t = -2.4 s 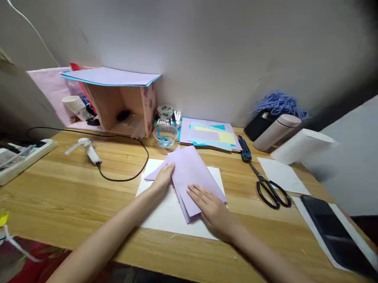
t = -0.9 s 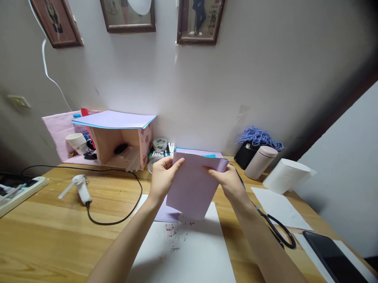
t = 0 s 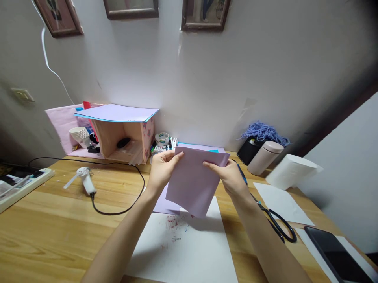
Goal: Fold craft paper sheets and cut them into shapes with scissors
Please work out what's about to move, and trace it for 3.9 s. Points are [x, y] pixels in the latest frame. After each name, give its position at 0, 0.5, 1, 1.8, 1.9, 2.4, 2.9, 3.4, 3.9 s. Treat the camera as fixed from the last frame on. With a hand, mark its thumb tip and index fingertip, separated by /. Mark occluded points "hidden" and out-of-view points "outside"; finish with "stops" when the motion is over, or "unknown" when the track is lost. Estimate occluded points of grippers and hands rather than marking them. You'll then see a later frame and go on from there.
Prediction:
lilac craft paper sheet: [194, 180] [193, 180] [192, 184] [194, 186] [194, 186] [203, 175] [201, 167] stops
left hand: [184, 153]/[185, 155] [184, 152]/[184, 159] [179, 149]/[178, 156] [180, 152]/[180, 155] [179, 151]/[179, 156] [194, 162]/[193, 169] [191, 160]/[188, 166] stops
right hand: [204, 163]/[204, 158] [204, 163]/[205, 158] [221, 154]/[214, 153] [234, 151]/[234, 163] [229, 151]/[226, 159] [227, 151]/[227, 149] [217, 160]/[216, 157] stops

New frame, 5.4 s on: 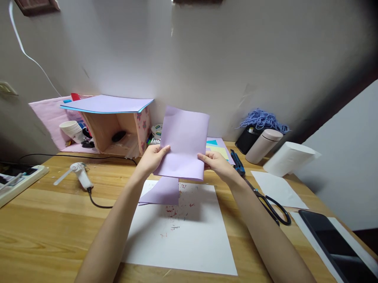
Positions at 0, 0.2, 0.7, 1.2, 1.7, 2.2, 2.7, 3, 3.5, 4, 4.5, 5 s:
lilac craft paper sheet: [184, 144] [181, 142] [184, 138] [186, 136] [189, 157] [210, 169] [207, 168] [203, 168] [206, 169] [208, 170] [204, 170] [207, 163]
left hand: [173, 146]/[165, 157] [169, 145]/[160, 156] [173, 149]/[171, 155] [172, 150]/[168, 155] [173, 164]/[170, 166] [205, 190]/[202, 192] [202, 191]/[199, 194] [201, 191]/[200, 196] [202, 192]/[201, 197] [202, 193]/[201, 199] [201, 193]/[199, 199] [204, 196]/[202, 188]
right hand: [197, 156]/[196, 162] [194, 159]/[194, 166] [197, 157]/[199, 165] [195, 169]/[196, 173] [195, 177]/[193, 181] [207, 184]/[207, 191] [203, 186]/[202, 196] [226, 178]/[223, 186] [208, 194]/[205, 193] [215, 191]/[213, 197] [245, 178]/[244, 180] [229, 181]/[228, 181]

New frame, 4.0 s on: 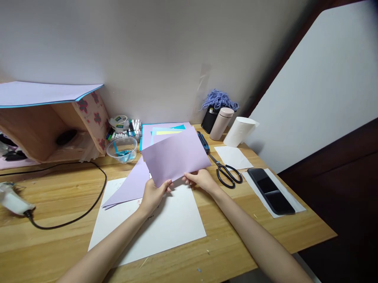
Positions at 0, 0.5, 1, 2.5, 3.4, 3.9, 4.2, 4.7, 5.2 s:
lilac craft paper sheet: [175, 156] [171, 157] [174, 149] [180, 150] [182, 154] [174, 153] [185, 174] [179, 170] [179, 186]
left hand: [171, 179]/[171, 185] [170, 179]/[170, 185] [172, 182]/[171, 175] [154, 169]/[158, 175] [165, 174]/[165, 182] [159, 172]/[158, 181] [161, 175]/[155, 182] [150, 167]/[152, 166] [183, 186]/[181, 179]
right hand: [184, 174]/[183, 180] [207, 156]/[207, 158] [194, 162]/[194, 162] [200, 161]/[201, 161] [184, 173]/[183, 178] [214, 153]/[212, 152] [208, 163]/[206, 166] [204, 174]/[207, 175] [189, 189]/[187, 177]

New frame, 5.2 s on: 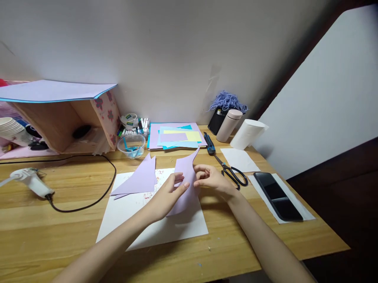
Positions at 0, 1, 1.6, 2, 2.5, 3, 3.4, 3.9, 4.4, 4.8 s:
lilac craft paper sheet: [184, 182] [197, 191] [210, 182] [221, 175] [173, 185] [175, 198] [176, 198] [176, 198] [175, 187] [175, 186]
left hand: [188, 182]/[186, 176] [155, 162]/[149, 153] [174, 172]/[165, 168] [184, 182]/[182, 188] [134, 182]/[127, 170] [168, 175]/[170, 168] [169, 174]/[169, 166] [169, 175]/[169, 165] stops
right hand: [193, 185]/[192, 174] [215, 183]/[205, 173] unknown

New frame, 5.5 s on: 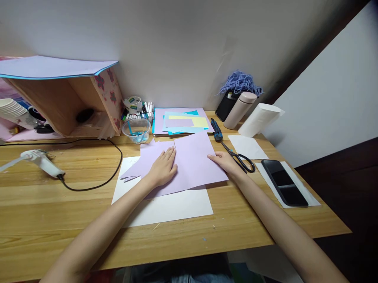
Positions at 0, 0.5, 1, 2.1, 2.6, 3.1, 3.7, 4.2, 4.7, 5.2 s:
lilac craft paper sheet: [182, 165] [185, 167] [200, 160] [188, 173] [183, 160] [184, 164] [180, 170] [177, 171] [178, 171] [184, 170]
left hand: [176, 164]/[176, 151] [176, 165]/[177, 151] [181, 174]/[180, 156] [170, 162]/[168, 157] [179, 175]/[177, 179] [177, 170]/[178, 164] [176, 171]/[175, 156] [176, 171]/[177, 154] [177, 171]/[180, 159] [177, 171]/[181, 158]
right hand: [207, 157]/[207, 159] [211, 160]/[210, 163] [210, 164]/[209, 163] [208, 151]/[203, 158] [203, 155]/[203, 154] [204, 153]/[201, 148] [194, 166]/[183, 160] [191, 169]/[180, 166] [191, 170]/[181, 166] [204, 167]/[198, 165]

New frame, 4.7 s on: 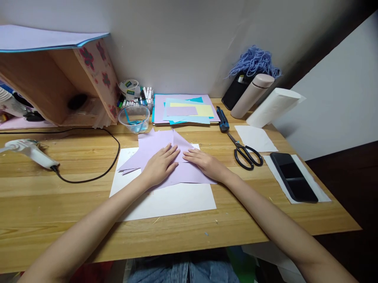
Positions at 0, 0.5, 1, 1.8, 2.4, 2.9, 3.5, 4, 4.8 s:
lilac craft paper sheet: [180, 164] [186, 162] [185, 163] [185, 162] [185, 161] [196, 172] [188, 152] [190, 160] [188, 161]
right hand: [194, 163]/[182, 159] [209, 160]/[201, 158] [210, 158]/[202, 161] [209, 160]/[203, 162] [209, 158]/[201, 153] [213, 148]/[203, 154] [214, 145]/[207, 144] [211, 150]/[210, 139] [208, 156]/[201, 154]

